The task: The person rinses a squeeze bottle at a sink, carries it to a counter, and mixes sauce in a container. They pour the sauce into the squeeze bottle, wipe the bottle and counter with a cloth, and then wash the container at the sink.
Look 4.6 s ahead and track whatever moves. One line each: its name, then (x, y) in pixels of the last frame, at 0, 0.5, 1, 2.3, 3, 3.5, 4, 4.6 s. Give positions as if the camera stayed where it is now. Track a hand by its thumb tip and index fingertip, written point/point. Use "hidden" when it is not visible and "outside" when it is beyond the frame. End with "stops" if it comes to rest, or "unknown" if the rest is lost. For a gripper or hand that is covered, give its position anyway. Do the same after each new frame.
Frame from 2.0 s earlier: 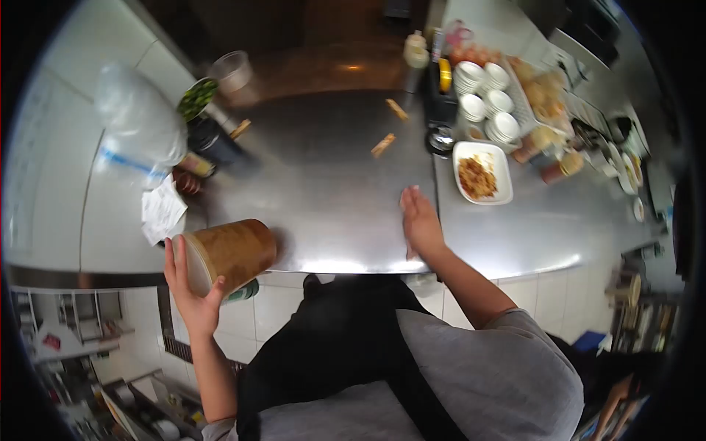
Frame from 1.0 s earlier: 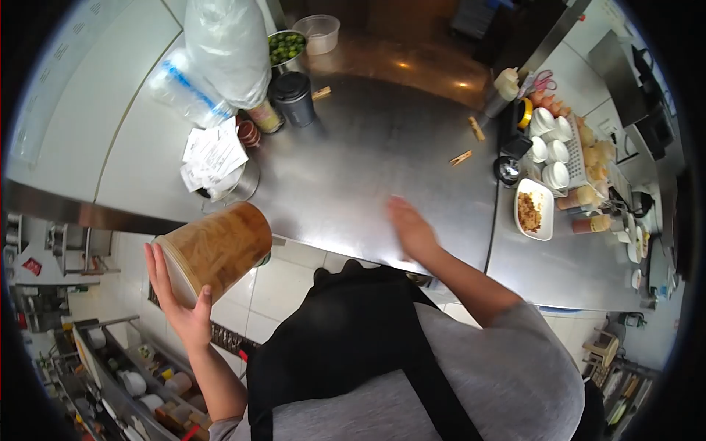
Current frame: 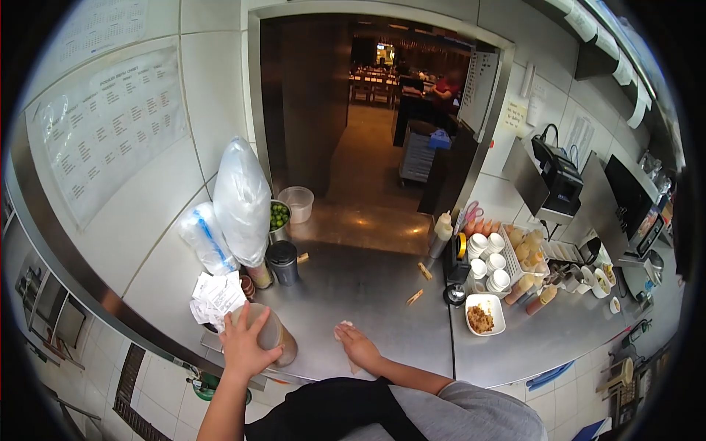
tall sauce-stained plastic container: (276, 341) (274, 343) (269, 339) (273, 336) (297, 338) (295, 339) (299, 335) (301, 332)
round translucent lid: (257, 329) (264, 330) (264, 330) (254, 324) (276, 323) stops
white paper order ticket: hidden outside outside outside outside outside (459, 23) (473, 83)
left hand: (280, 352)/(268, 312) (290, 352)/(277, 313) (290, 352)/(278, 314) (277, 352)/(268, 309) (300, 343)/(288, 304) stops
right hand: (345, 341)/(338, 329) (345, 344)/(337, 329) (344, 341)/(338, 327) (346, 339)/(340, 325) (466, 148)/(483, 113) (478, 1)/outside (345, 38)/(326, 15) (452, 99)/(462, 91)

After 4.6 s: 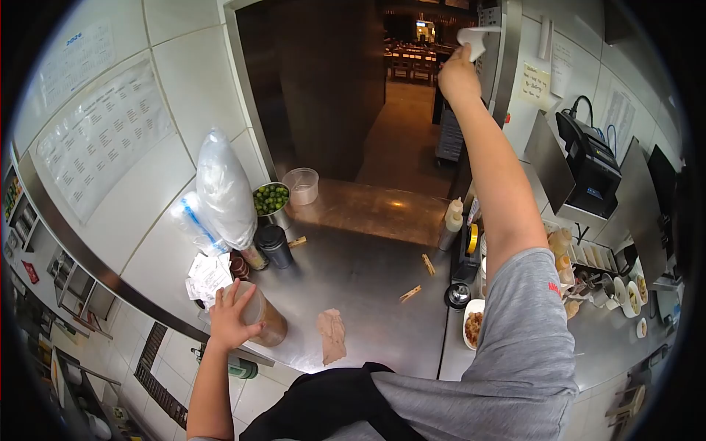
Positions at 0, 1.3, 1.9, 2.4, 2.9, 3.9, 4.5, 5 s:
tall sauce-stained plastic container: (264, 319) (216, 348) (122, 417) (89, 375) (73, 364) (66, 254) (82, 230) (83, 218)
round translucent lid: (243, 305) (204, 335) (124, 422) (91, 383) (75, 372) (59, 256) (76, 249) (77, 242)
left hand: (261, 329)/(253, 288) (222, 360)/(196, 320) (138, 431)/(113, 410) (99, 388)/(83, 372) (80, 370)/(69, 361) (59, 258)/(57, 250) (77, 246)/(74, 247) (76, 221)/(77, 221)

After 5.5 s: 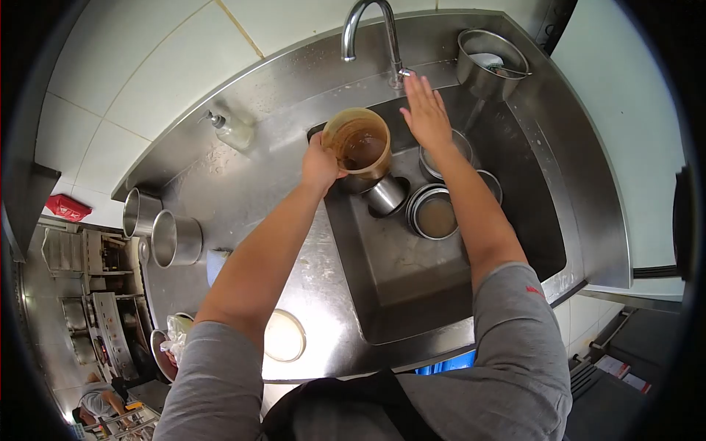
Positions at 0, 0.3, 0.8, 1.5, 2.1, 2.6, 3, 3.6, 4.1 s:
tall sauce-stained plastic container: (359, 147) (368, 151) (384, 164) (369, 162) stops
left hand: (328, 149)/(331, 134) (340, 155)/(340, 139) (358, 161)/(358, 156) (346, 157)/(339, 155) (338, 168)/(328, 163) (337, 173)/(328, 168) (342, 172)/(333, 170) (339, 170)/(338, 159) (337, 167)/(338, 158)
right hand: (414, 109)/(411, 89) (398, 105)/(397, 104) (338, 102)/(335, 108) (366, 142)/(366, 141) (358, 138)/(362, 131) (344, 95)/(360, 105) (341, 100)/(365, 100) (346, 127)/(354, 123) (353, 120)/(355, 119)

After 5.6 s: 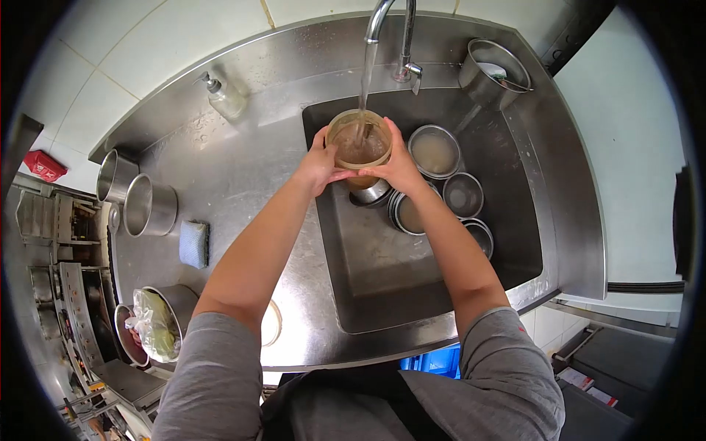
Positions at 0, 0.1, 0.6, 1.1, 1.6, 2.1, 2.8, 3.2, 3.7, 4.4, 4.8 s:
tall sauce-stained plastic container: (360, 146) (358, 140) (291, 99) (261, 112) (261, 112) (261, 112) (261, 112) (261, 112) hidden hidden hidden
round translucent lid: (270, 323) (270, 323) (270, 323) (270, 323) (270, 323) (254, 317) (256, 85) (223, 117) hidden hidden hidden
metal spoon: hidden hidden (293, 76) (248, 92) (248, 92) (248, 92) hidden hidden hidden hidden hidden
left hand: (336, 144)/(334, 129) (331, 139)/(329, 124) (251, 101)/(252, 86) (289, 206)/(281, 177) (309, 228)/(330, 190) (265, 347)/(252, 292) (232, 85)/(213, 88) (390, 286)/(385, 278) (386, 429)/(412, 437) outside outside
right hand: (360, 171)/(387, 117) (360, 166)/(386, 109) (356, 53)/(351, 55) (370, 92)/(366, 92) (411, 85)/(411, 82) (404, 101)/(407, 102) (372, 300)/(384, 273) (411, 433)/(406, 432) outside outside outside

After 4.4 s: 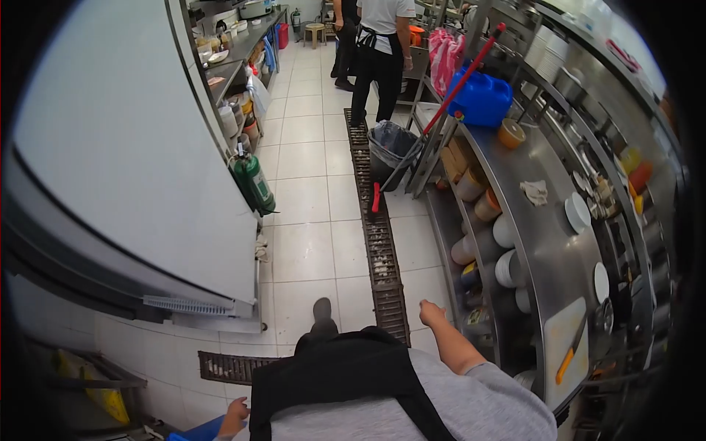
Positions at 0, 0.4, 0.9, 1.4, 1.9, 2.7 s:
pink wiping cloth: (215, 80) (215, 80) (215, 80) (215, 80) (218, 83) (254, 39)
left hand: (255, 404)/(242, 393) (265, 237)/(259, 241) (256, 204)/(258, 201) (256, 106)/(258, 100) (221, 81)/(214, 83) (257, 39)/(253, 40)
right hand: (419, 310)/(422, 306) (442, 288)/(446, 299) (389, 168)/(395, 173) (350, 115)/(356, 119) (335, 86)/(339, 88) (254, 37)/(246, 45)

